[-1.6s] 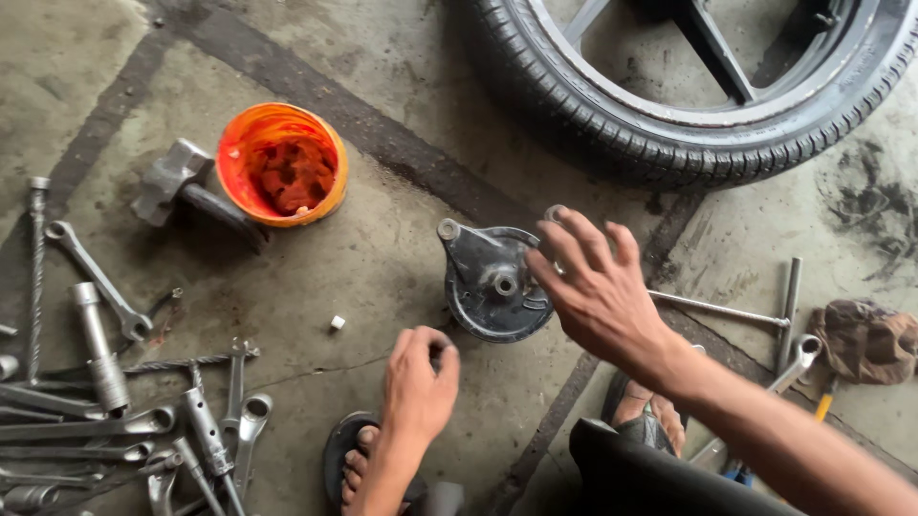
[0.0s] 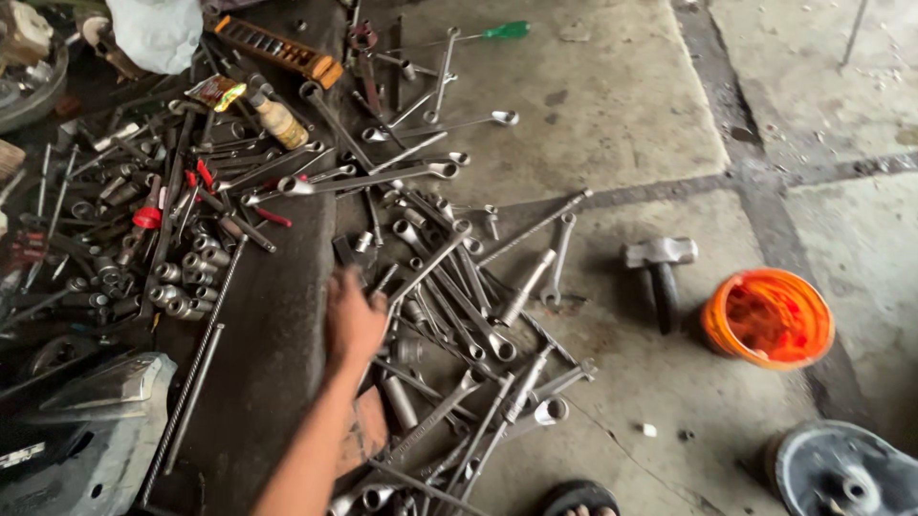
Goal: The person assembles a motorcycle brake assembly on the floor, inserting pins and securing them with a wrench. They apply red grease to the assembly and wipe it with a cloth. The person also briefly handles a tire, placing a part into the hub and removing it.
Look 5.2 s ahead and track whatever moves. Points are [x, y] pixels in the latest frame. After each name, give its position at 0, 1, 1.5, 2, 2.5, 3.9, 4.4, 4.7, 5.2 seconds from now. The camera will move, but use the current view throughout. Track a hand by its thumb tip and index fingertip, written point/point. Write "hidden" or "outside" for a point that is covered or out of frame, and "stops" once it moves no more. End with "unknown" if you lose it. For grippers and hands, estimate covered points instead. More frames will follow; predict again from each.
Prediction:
round drum brake plate with shoes and lever: [849, 480] [849, 480] [849, 480] [849, 480] [849, 480] outside [891, 514] [889, 513] [905, 513]
left hand: [380, 291]/[355, 262] [300, 231]/[300, 201] [376, 296]/[355, 258] [658, 467]/[662, 388] [721, 505]/[699, 414] outside/[881, 465] outside/[863, 431] outside/[865, 423] outside/[899, 443]

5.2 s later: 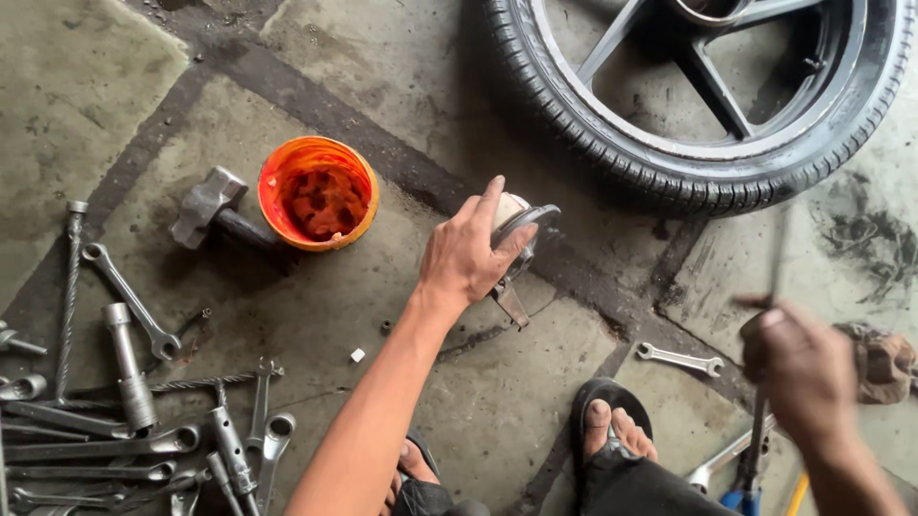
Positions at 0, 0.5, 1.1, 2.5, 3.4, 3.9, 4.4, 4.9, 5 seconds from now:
round drum brake plate with shoes and lever: [519, 234] [517, 240] [522, 236] [539, 240] [544, 244] [523, 295] [510, 332] [499, 341] [499, 340]
T-handle socket wrench: [767, 344] [705, 406] [684, 387] [671, 384] [683, 370] [748, 367] stops
left hand: [535, 231]/[497, 177] [484, 209]/[493, 180] [484, 208]/[490, 180] [503, 212]/[508, 184] [521, 216]/[514, 195] [471, 258]/[487, 268] [454, 298]/[477, 296] [477, 382]/[470, 355] [498, 397]/[491, 363]
right hand: [768, 326]/[740, 324] [679, 403]/[656, 410] [652, 380]/[646, 395] [649, 381]/[639, 382] [683, 376]/[669, 375] [595, 378]/[605, 332] [549, 393]/[549, 362] [541, 401]/[533, 371] [541, 400]/[533, 370]

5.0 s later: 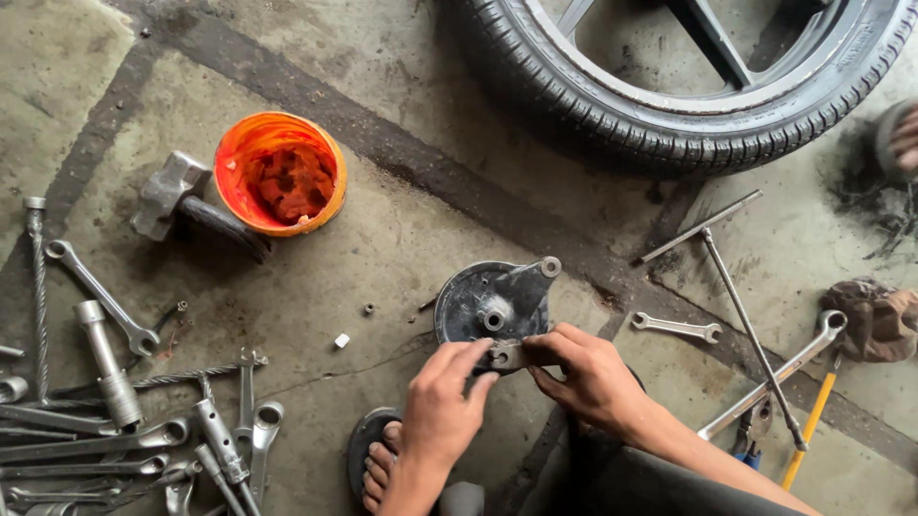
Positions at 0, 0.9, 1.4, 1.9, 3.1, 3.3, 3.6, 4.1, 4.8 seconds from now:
round drum brake plate with shoes and lever: [491, 315] [492, 318] [493, 320] [493, 321] [496, 321] [498, 324] [499, 326] [500, 324] [530, 276]
left hand: [491, 373]/[483, 340] [496, 373]/[497, 347] [499, 380]/[495, 356] [497, 379]/[497, 355] [496, 377]/[501, 348] [499, 377]/[503, 350] [500, 379]/[506, 355] [501, 379]/[505, 350] [532, 331]/[509, 288]
right hand: [536, 374]/[526, 344] [536, 378]/[531, 354] [539, 367]/[527, 350] [540, 375]/[530, 353] [532, 394]/[528, 368] [530, 393]/[528, 367] [530, 391]/[526, 369] [528, 386]/[526, 365] [563, 325]/[561, 303]

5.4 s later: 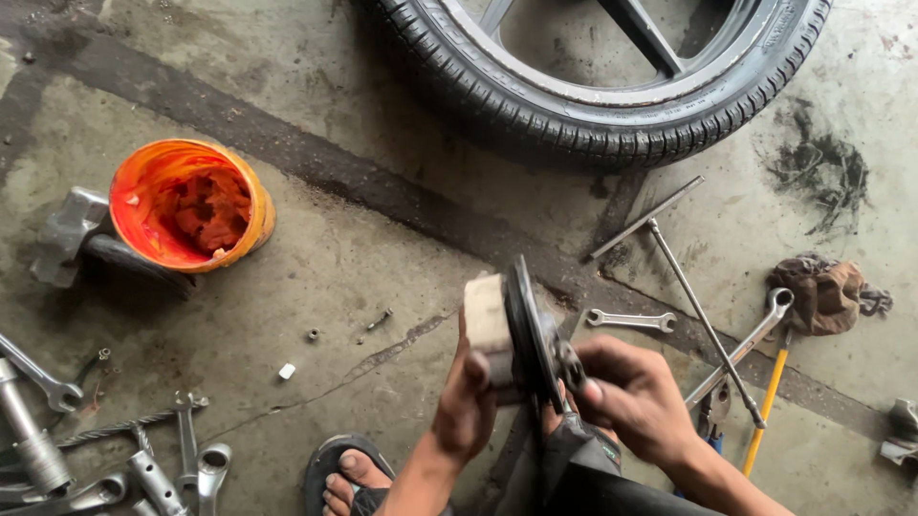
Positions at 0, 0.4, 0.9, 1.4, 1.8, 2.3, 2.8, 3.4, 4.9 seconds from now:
round drum brake plate with shoes and lever: [516, 333] [501, 366] [498, 392] [502, 405] [497, 383] [482, 290] [482, 294] [498, 269] [504, 254]
T-handle socket wrench: [703, 318] [703, 318] [703, 318] [703, 318] [703, 318] [703, 318] [693, 299] [746, 331] [643, 381]
left hand: [471, 355]/[489, 287] [482, 420]/[462, 296] [489, 468]/[437, 304] [498, 468]/[447, 321] [475, 401]/[499, 336] [436, 333]/[444, 319] [474, 354]/[465, 319] [509, 329]/[492, 303] [520, 313]/[505, 292]
right hand: [582, 388]/[558, 363] [589, 449]/[562, 395] [591, 472]/[572, 409] [586, 501]/[566, 435] [559, 451]/[546, 398] [486, 346]/[480, 306] [662, 290]/[680, 259] [741, 354]/[709, 362] [641, 394]/[642, 398]

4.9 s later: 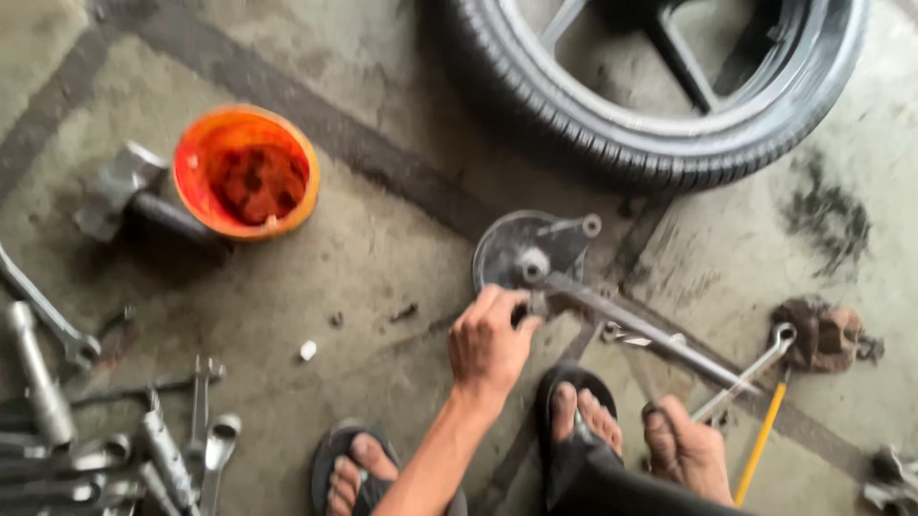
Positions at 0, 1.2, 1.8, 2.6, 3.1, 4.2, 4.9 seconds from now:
round drum brake plate with shoes and lever: [529, 262] [531, 262] [535, 258] [533, 256] [535, 263] [502, 332] [500, 356]
T-handle socket wrench: [648, 401] [637, 417] [644, 385] [668, 391] [713, 368] stops
left hand: [538, 321]/[527, 299] [531, 318]/[527, 292] [530, 313]/[526, 290] [534, 312]/[528, 286] [532, 352]/[536, 314] [468, 349]/[449, 260] [450, 302]/[505, 323]
right hand: [646, 413]/[645, 418] [645, 425]/[642, 441] [648, 389]/[642, 418] [672, 388]/[657, 410] [700, 365]/[732, 345] [568, 329]/[553, 346] [546, 367]/[546, 340]

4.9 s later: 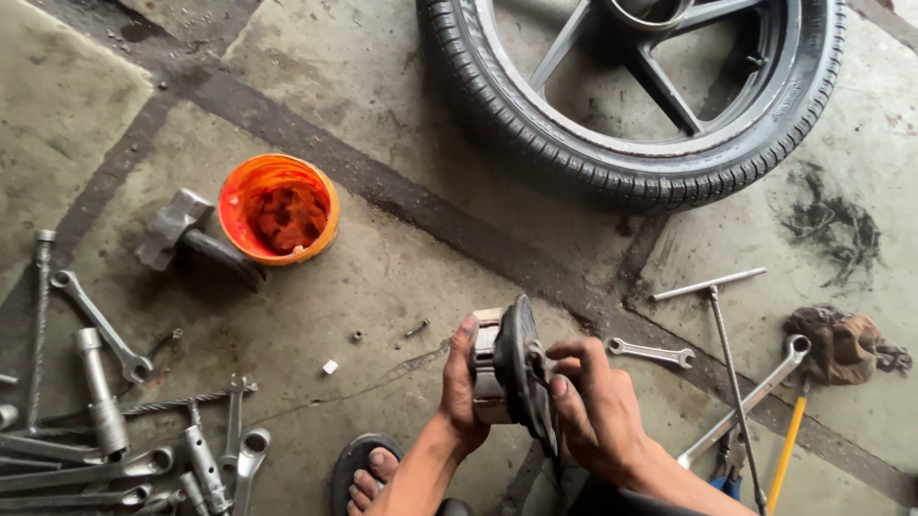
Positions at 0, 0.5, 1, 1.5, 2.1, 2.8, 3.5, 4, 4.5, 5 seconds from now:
round drum brake plate with shoes and lever: [512, 368] [534, 348] [509, 367] [505, 367] [507, 354] [545, 312] outside outside outside [649, 10]
left hand: [463, 319]/[517, 337] [482, 345]/[550, 357] [535, 403]/[542, 423] [514, 394]/[526, 410] [508, 389]/[519, 403] [524, 351]/[535, 369] unknown
right hand: [555, 376]/[555, 351] [594, 353]/[573, 350] [575, 379]/[576, 347] [560, 380]/[546, 355] [558, 374]/[553, 331] [596, 318]/[589, 280] outside outside outside [655, 118]/[667, 148]

